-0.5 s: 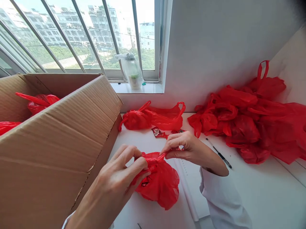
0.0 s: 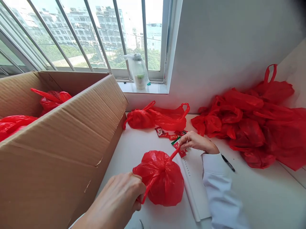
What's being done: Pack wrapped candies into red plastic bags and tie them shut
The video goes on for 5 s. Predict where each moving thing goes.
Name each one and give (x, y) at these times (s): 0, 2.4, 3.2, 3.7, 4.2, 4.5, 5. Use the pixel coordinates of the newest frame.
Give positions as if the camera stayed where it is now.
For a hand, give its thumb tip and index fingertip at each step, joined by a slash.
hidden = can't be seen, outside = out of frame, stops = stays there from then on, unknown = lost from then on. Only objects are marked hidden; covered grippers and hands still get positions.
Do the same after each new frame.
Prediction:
red plastic bag (first): (162, 178) (137, 131) stops
red plastic bag (second): (204, 124) (204, 124) (204, 121) (193, 147) (160, 176) (158, 179) (160, 175)
red and white wrapped candy: (182, 151) (180, 142) stops
right hand: (179, 150)/(178, 151) (181, 147)/(175, 138) (207, 120)/(207, 114) (201, 137)/(200, 135) (171, 163)/(169, 156) (161, 162)/(159, 163) (191, 168)/(192, 175)

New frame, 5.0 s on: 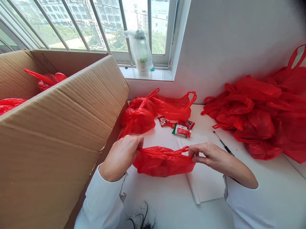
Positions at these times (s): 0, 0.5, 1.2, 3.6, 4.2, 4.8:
red plastic bag (second): (164, 162) (168, 170) (170, 162) (161, 165) (165, 182) (161, 175)
left hand: (134, 152)/(139, 152) (160, 154)/(163, 158) (160, 153)/(157, 156) (158, 183)/(173, 169) (148, 196)/(146, 210) (145, 190)/(149, 161)
right hand: (193, 156)/(194, 162) (175, 156)/(172, 158) (182, 156)/(177, 146) (174, 190)/(163, 154) (199, 171)/(185, 155) (180, 184)/(172, 180)

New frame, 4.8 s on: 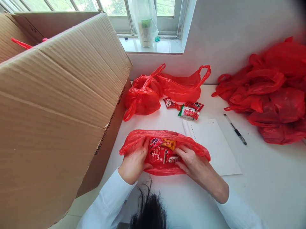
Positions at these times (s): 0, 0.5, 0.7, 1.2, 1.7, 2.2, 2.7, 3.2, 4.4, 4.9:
red plastic bag (second): (164, 153) (165, 155) (163, 154) (162, 148) (162, 147) (165, 149) (160, 148) (166, 150) (167, 150) (164, 148)
square red candy packet: hidden hidden hidden (171, 134) (194, 119) (181, 106) stops
dark red candy with white lettering: (169, 102) (169, 102) (169, 102) (169, 102) (169, 102) (169, 102) (169, 102) (169, 102) (173, 130) (147, 140)
left hand: (148, 164)/(152, 140) (150, 151)/(152, 142) (150, 155)/(151, 139) (150, 142)/(155, 141) (151, 142)/(154, 144) (154, 156)/(162, 146) (150, 151)/(156, 139) (158, 158)/(165, 141) (139, 141)/(146, 136) (143, 150)/(146, 138)
right hand: (181, 160)/(174, 157) (179, 161)/(179, 162) (175, 160)/(178, 161) (165, 147)/(164, 132) (199, 113)/(198, 117) (191, 103)/(192, 98) (173, 144)/(170, 141) (181, 146)/(178, 147) (176, 120)/(169, 126) (175, 140)/(173, 142)

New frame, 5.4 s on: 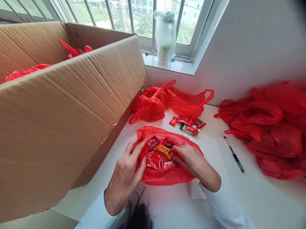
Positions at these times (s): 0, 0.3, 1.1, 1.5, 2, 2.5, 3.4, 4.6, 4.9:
square red candy packet: (186, 120) (186, 120) (186, 120) (186, 120) (186, 120) (186, 120) (181, 119) (206, 128) (206, 128)
yellow wrapped candy: (164, 151) (165, 151) (197, 129) (175, 127) stops
red and orange wrapped candy: hidden hidden hidden hidden hidden hidden hidden (189, 116) (157, 163)
left hand: (144, 155)/(150, 139) (146, 162)/(150, 143) (142, 156)/(143, 137) (143, 162)/(147, 141) (141, 163)/(144, 141) (139, 160)/(140, 139) (134, 161)/(135, 140) (135, 162)/(135, 139) (135, 164)/(136, 141)
right hand: (176, 157)/(174, 158) (177, 165)/(172, 160) (196, 135)/(197, 131) (189, 135)/(186, 135) (175, 163)/(174, 166) (197, 132)/(193, 130) (186, 118)/(185, 117) (192, 113)/(191, 113) (174, 142)/(169, 144)

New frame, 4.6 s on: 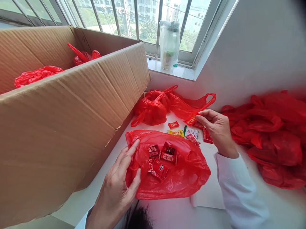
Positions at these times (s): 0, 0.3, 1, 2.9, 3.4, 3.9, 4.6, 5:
red plastic bag (second): (167, 165) (165, 167) (166, 172) hidden (226, 152) (202, 139) (174, 140) (183, 141)
red and orange wrapped candy: (193, 122) (161, 168) (161, 168) hidden hidden hidden hidden hidden
left hand: (138, 167)/(139, 143) (138, 169)/(140, 145) (132, 173)/(133, 152) (188, 194)/(174, 115) (187, 172)/(195, 124) unknown
right hand: (194, 118)/(194, 118) (177, 147)/(172, 149) (214, 157)/(205, 154) (281, 146)/(285, 142) (235, 130)/(237, 127) (195, 121)/(185, 112) (183, 154)/(180, 157) (181, 124)/(168, 121)

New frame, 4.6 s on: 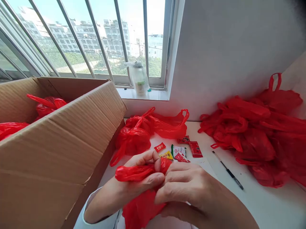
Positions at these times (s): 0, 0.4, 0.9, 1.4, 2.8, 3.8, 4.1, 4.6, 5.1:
red plastic bag (second): (143, 200) (158, 192) (162, 181) (162, 191) (136, 186) (127, 151) (122, 161) stops
red plastic bag (third): hidden hidden hidden hidden hidden outside outside outside (269, 167)
left hand: (164, 171)/(156, 175) (156, 170)/(158, 184) (154, 160)/(157, 172) (141, 198)/(154, 200) (122, 174)/(130, 164) (140, 165)/(146, 157) (153, 181)/(161, 182) (153, 183)/(160, 187) (150, 178)/(157, 177)
right hand: (161, 211)/(159, 216) (160, 161)/(146, 161) (165, 164)/(151, 155) (169, 154)/(168, 160) (178, 160)/(174, 158) (257, 142)/(263, 135) (259, 143)/(268, 141) outside (276, 171)/(264, 155)

